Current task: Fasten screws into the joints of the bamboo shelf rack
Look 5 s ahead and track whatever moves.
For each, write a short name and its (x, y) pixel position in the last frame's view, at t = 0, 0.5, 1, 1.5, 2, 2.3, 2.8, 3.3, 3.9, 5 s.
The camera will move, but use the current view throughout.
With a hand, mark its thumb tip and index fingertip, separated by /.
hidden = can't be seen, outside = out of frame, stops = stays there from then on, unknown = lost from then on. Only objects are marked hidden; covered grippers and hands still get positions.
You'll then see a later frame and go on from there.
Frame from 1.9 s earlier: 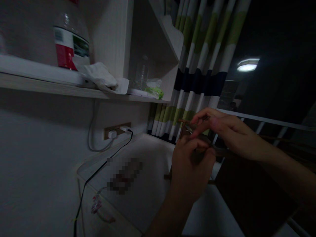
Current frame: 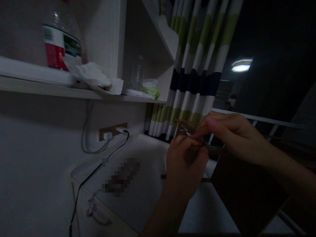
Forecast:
small metal hex key: (196, 136) (201, 131) (212, 135) (220, 151) (207, 148) (189, 137) (191, 134) (207, 138) (215, 151) (186, 137)
left hand: (203, 148)/(204, 151) (203, 148)/(205, 150) (203, 148)/(204, 149) (203, 148)/(203, 151) (204, 148)/(204, 148) (202, 148)/(203, 149) (203, 146)/(203, 152) (204, 146)/(205, 149) (204, 146)/(204, 146) (201, 145)/(203, 144)
right hand: (204, 125)/(196, 144) (210, 130)/(196, 134) (221, 136)/(211, 130) (220, 146)/(210, 153) (212, 152)/(199, 147) (195, 142)/(191, 136) (196, 137)/(192, 137) (217, 139)/(209, 137) (230, 157)/(218, 158) (187, 141)/(180, 140)

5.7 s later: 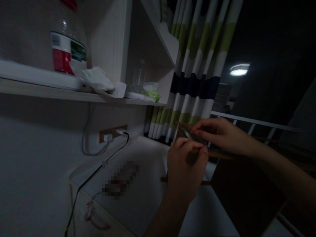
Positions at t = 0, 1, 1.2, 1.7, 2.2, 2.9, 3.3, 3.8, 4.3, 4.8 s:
bamboo three-tier shelf rack: (236, 180) (240, 182) (239, 182) (236, 181) (238, 181) (240, 182) (238, 183) (237, 180) (239, 180) (247, 184)
small metal hex key: (197, 134) (217, 152) (205, 145) (188, 140) (187, 137) (210, 143) (205, 154) (189, 135) (205, 144) (207, 146)
left hand: (203, 148)/(205, 150) (205, 149)/(205, 150) (204, 150)/(205, 151) (204, 149)/(206, 149) (204, 149)/(206, 142) (204, 150)/(206, 151) (203, 151)/(204, 153) (203, 150)/(204, 154) (206, 153)/(205, 147) (204, 157)/(207, 153)
right hand: (195, 134)/(192, 136) (217, 150)/(221, 162) (208, 150)/(207, 161) (199, 134)/(194, 146) (192, 145)/(180, 146) (218, 152)/(208, 141) (205, 161)/(202, 157) (189, 135)/(187, 134) (203, 136)/(202, 143) (209, 146)/(210, 151)

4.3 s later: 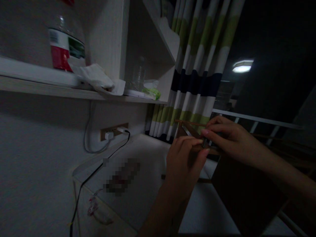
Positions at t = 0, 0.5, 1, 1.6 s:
bamboo three-tier shelf rack: (238, 178) (247, 181) (260, 179) (259, 168)
left hand: (205, 151)/(204, 144) (204, 154)/(207, 150) (210, 149)/(208, 150) (210, 146)/(206, 150)
right hand: (202, 133)/(201, 140) (209, 143)/(209, 149) (211, 144)/(212, 154) (216, 142)/(209, 150)

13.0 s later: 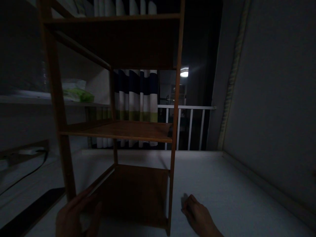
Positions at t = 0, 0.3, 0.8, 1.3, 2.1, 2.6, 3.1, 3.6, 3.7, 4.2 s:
small metal hex key: hidden hidden (193, 132) (177, 140) (179, 139) (180, 139) (178, 139) (181, 139) (181, 139) (193, 141)
right hand: (186, 208)/(184, 210) (185, 192)/(183, 196) (190, 138)/(189, 136) (177, 144)/(177, 143) (179, 143)/(176, 135) (177, 142)/(176, 141) (176, 144)/(175, 142) (178, 143)/(177, 140) (178, 142)/(176, 140) (188, 144)/(185, 138)

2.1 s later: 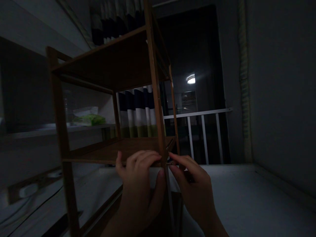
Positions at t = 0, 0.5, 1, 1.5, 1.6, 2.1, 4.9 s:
bamboo three-tier shelf rack: (124, 149) (125, 149) (124, 149) (125, 149) (125, 149) (125, 149) (141, 149)
small metal hex key: (170, 163) (172, 163) (170, 163) (172, 164) (173, 164) (188, 166) hidden
left hand: (158, 171)/(162, 160) (157, 168)/(167, 163) (160, 173)/(164, 168) (166, 169)/(168, 163) (165, 168)/(168, 163) (164, 169)/(168, 164) (169, 171)/(169, 170)
right hand: (173, 168)/(167, 157) (171, 167)/(169, 164) (169, 169)/(169, 165) (172, 167)/(172, 163) (172, 167)/(171, 162) (188, 167)/(183, 159) unknown

